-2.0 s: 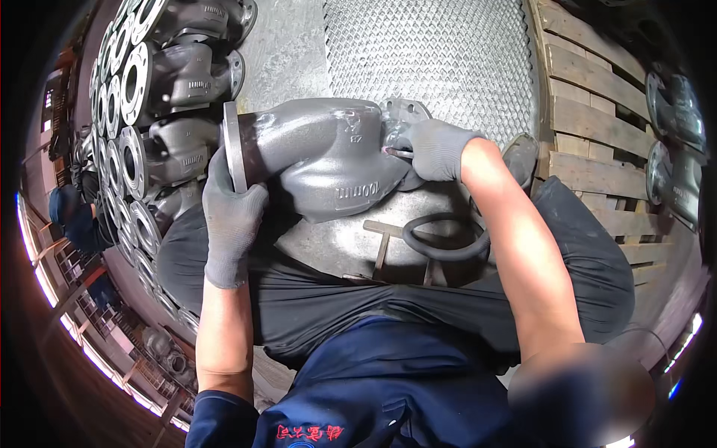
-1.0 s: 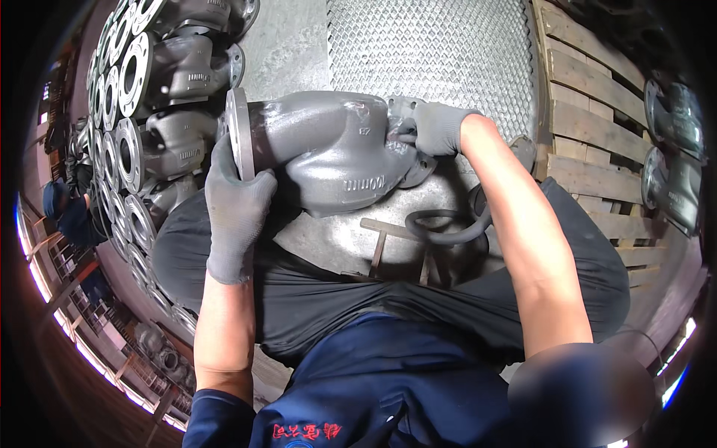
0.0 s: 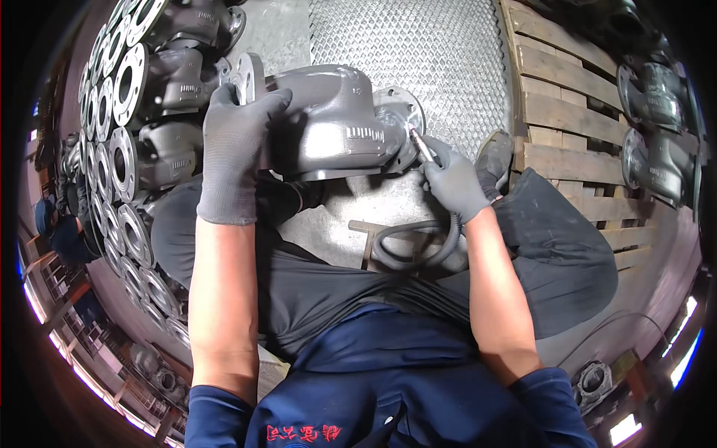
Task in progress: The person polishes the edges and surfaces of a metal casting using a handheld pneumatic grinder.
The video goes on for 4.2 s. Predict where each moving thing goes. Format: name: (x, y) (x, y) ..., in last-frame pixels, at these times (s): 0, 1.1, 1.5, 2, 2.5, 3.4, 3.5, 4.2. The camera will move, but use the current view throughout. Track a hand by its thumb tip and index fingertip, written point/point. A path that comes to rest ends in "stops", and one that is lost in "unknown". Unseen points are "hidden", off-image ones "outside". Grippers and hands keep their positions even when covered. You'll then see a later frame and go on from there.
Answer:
pneumatic pencil grinder with hose: (427, 153) (396, 163) (417, 151) (372, 86) (358, 84) (354, 86) (358, 87) (361, 85)
left hand: (286, 92)/(257, 81) (254, 68)/(229, 75) (253, 50)/(256, 57) (275, 47)/(266, 63) (280, 45)/(262, 61) (276, 51)/(257, 66) stops
right hand: (430, 165)/(423, 139) (396, 176)/(398, 144) (417, 169)/(413, 133) (392, 93)/(374, 79) (378, 93)/(356, 75) (378, 90)/(359, 81) (383, 90)/(363, 80) (378, 94)/(355, 76)

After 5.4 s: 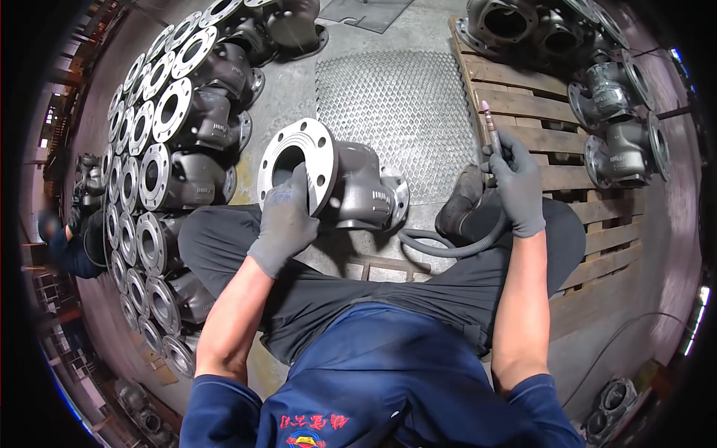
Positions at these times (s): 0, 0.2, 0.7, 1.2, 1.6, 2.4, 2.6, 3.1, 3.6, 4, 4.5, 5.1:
gray flanged metal valve casting: (345, 185) (353, 177) (366, 143) (366, 130) (380, 130) (346, 148) (346, 146) (336, 148) (333, 146) (334, 144) (337, 140) (344, 145)
pneumatic pencil grinder with hose: (494, 140) (495, 135) (505, 148) (483, 150) (475, 148) (465, 146) (461, 145) (446, 157) (449, 164) (448, 167) (449, 171) (454, 161)
left hand: (309, 208)/(306, 160) (337, 170)/(337, 124) (390, 80)/(386, 74) (338, 172)/(337, 181) (368, 169)/(369, 167) (311, 141)/(312, 149) (314, 139)/(313, 146) (282, 162)/(281, 144) (267, 139)/(274, 140) (279, 132)/(281, 131) (299, 123)/(298, 129) (327, 130)/(311, 138)
right hand: (496, 155)/(493, 134) (498, 154)/(494, 133) (504, 173)/(503, 148) (490, 174)/(491, 151) (478, 170)/(477, 146) (467, 161)/(462, 137) (463, 162)/(460, 139) (450, 169)/(447, 153) (451, 177)/(447, 162) (452, 182)/(448, 164) (451, 183)/(448, 167) (455, 174)/(454, 158)

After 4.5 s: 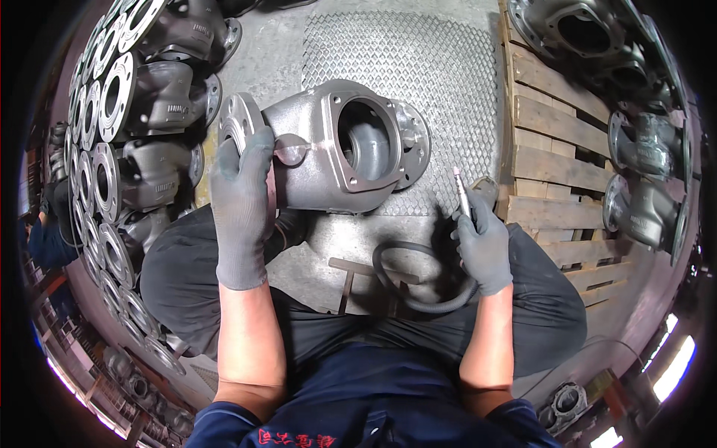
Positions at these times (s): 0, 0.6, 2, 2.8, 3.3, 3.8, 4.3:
gray flanged metal valve casting: (325, 148) (335, 158) (405, 183) (387, 196) (393, 180) (424, 136) (432, 145)
pneumatic pencil grinder with hose: (464, 199) (474, 191) (509, 210) (488, 222) (511, 202) (558, 151) (550, 169)
left hand: (267, 139)/(268, 136) (311, 154)/(287, 153) (427, 314)/(435, 279) (412, 322)/(417, 296) (395, 222)/(382, 207) (510, 114)/(484, 121) (493, 137)/(471, 123)
right hand: (464, 217)/(464, 193) (472, 210)/(474, 186) (483, 224)/(490, 221) (457, 245)/(463, 228) (478, 216)/(483, 203) (542, 143)/(537, 162) (529, 160)/(523, 178)

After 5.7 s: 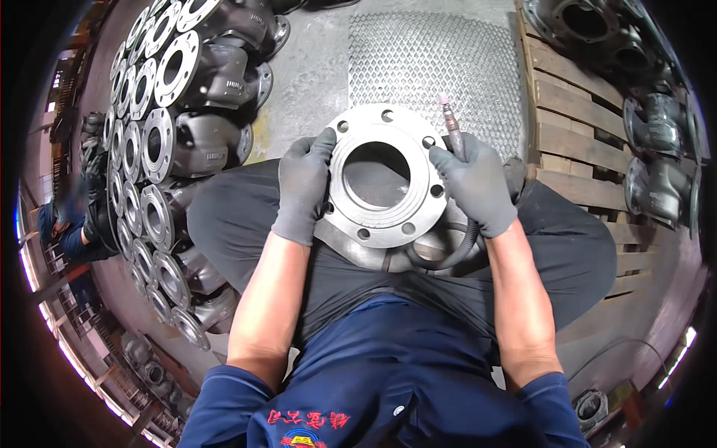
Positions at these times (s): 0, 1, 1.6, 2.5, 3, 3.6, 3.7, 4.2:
gray flanged metal valve casting: (383, 179) (356, 124) (344, 127) (347, 126) (346, 123) (344, 120) (345, 120) (336, 116)
pneumatic pencil grinder with hose: (454, 134) (474, 118) (430, 156) (431, 149) (432, 162) (405, 148) (392, 152) (394, 147)
left hand: (330, 127)/(329, 143) (311, 152)/(295, 123) (288, 165)/(273, 144) (296, 167)/(275, 143) (295, 158)/(277, 136) (292, 147)/(279, 130) (293, 144)/(280, 128) (300, 149)/(283, 125)
right hand: (432, 151)/(441, 159) (474, 130)/(469, 117) (436, 163)/(427, 140) (436, 160)/(427, 140) (435, 172)/(429, 150) (408, 169)/(402, 137) (400, 174)/(393, 140) (404, 165)/(397, 134)

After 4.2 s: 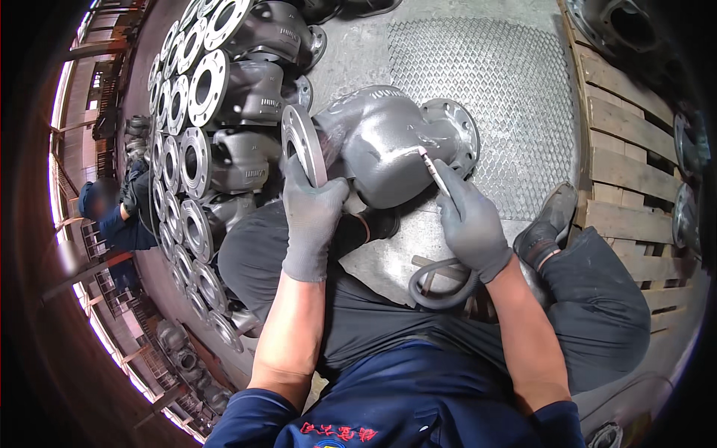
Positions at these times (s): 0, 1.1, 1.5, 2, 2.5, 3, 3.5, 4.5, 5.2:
gray flanged metal valve casting: (375, 143) (371, 156) (371, 150) (369, 153) (377, 131) (389, 135) (381, 162) (380, 143) (382, 136)
pneumatic pencil grinder with hose: (438, 179) (357, 143) (367, 119) (364, 131) (484, 67) (518, 171) (487, 178) (499, 168) (472, 166)
left hand: (337, 179)/(320, 152) (340, 215)/(313, 166) (335, 207)/(311, 164) (337, 205)/(312, 165) (359, 161)/(334, 129) (353, 192)/(332, 161) (317, 205)/(306, 172) (341, 145)/(318, 133) (335, 149)/(312, 132)
right hand: (448, 199)/(441, 164) (385, 129)/(356, 125) (396, 115)/(373, 109) (383, 120)/(380, 117) (491, 84)/(484, 69) (517, 184)/(517, 169) (489, 188)/(487, 169) (497, 182)/(496, 163) (476, 178)/(471, 154)

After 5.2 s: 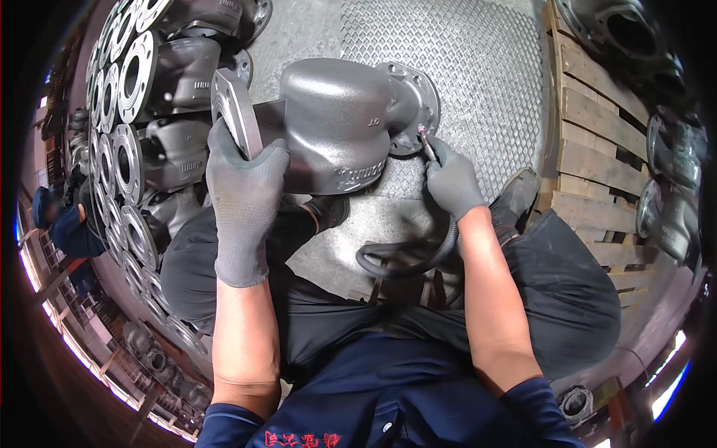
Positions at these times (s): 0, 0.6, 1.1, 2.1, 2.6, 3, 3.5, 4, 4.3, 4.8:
gray flanged metal valve casting: (328, 125) (325, 126) (334, 126) (324, 148) (328, 141) (328, 142) (327, 142) (326, 143) (326, 142) (319, 143)
pneumatic pencil grinder with hose: (429, 149) (437, 143) (445, 153) (442, 156) (442, 161) (413, 175) (411, 179) stops
left hand: (272, 146)/(245, 125) (270, 143)/(246, 130) (305, 172)/(253, 112) (266, 155)/(256, 126) (253, 132)/(251, 123) (261, 134)/(251, 126) (268, 142)/(252, 131) (261, 143)/(250, 129) (257, 143)/(252, 129) (258, 144)/(243, 131)
right hand: (433, 162)/(428, 136) (440, 157)/(437, 131) (448, 167)/(446, 141) (444, 169)/(443, 140) (444, 175)/(442, 146) (416, 182)/(405, 164) (420, 195)/(413, 194) (414, 187)/(403, 183) stops

